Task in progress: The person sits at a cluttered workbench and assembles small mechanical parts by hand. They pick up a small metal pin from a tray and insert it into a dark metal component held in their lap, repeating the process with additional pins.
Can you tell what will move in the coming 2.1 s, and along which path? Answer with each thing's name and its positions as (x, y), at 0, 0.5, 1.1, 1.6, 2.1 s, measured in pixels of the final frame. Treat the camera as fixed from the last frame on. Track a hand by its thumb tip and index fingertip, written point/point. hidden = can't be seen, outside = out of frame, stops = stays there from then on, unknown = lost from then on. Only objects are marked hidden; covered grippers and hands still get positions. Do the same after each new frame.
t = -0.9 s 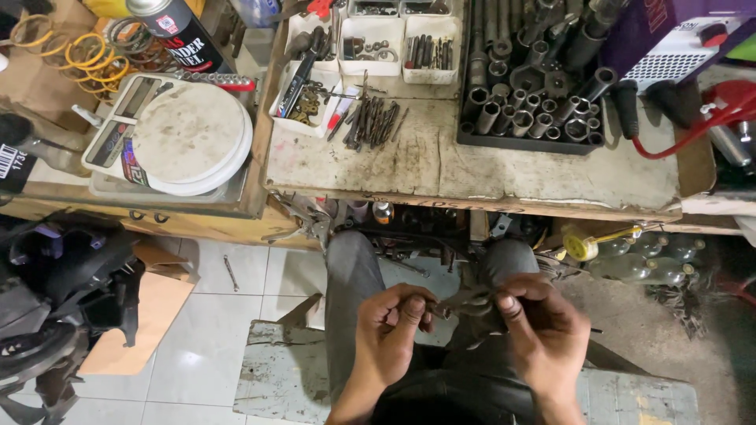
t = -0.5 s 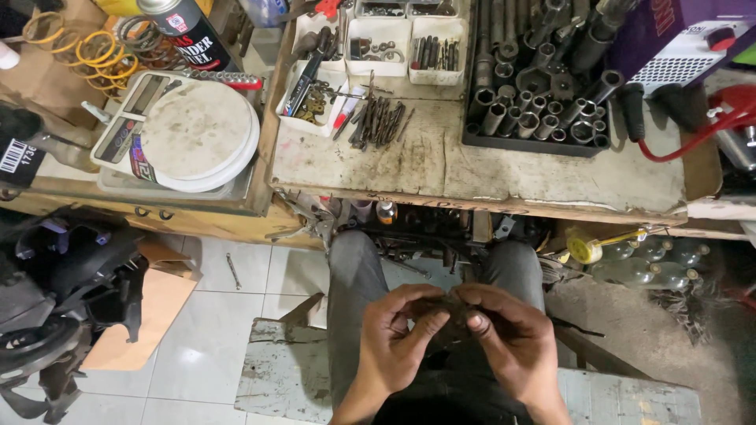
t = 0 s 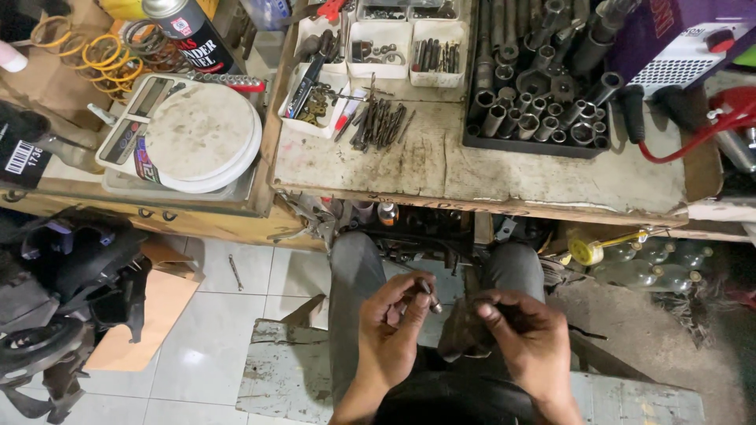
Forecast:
small metal pin: (430, 296) (443, 307) (443, 310) (448, 302) (454, 307)
left hand: (430, 299)/(435, 280) (455, 318)/(455, 300) (456, 323)/(457, 296) (451, 307)/(450, 303) (455, 317)/(458, 296)

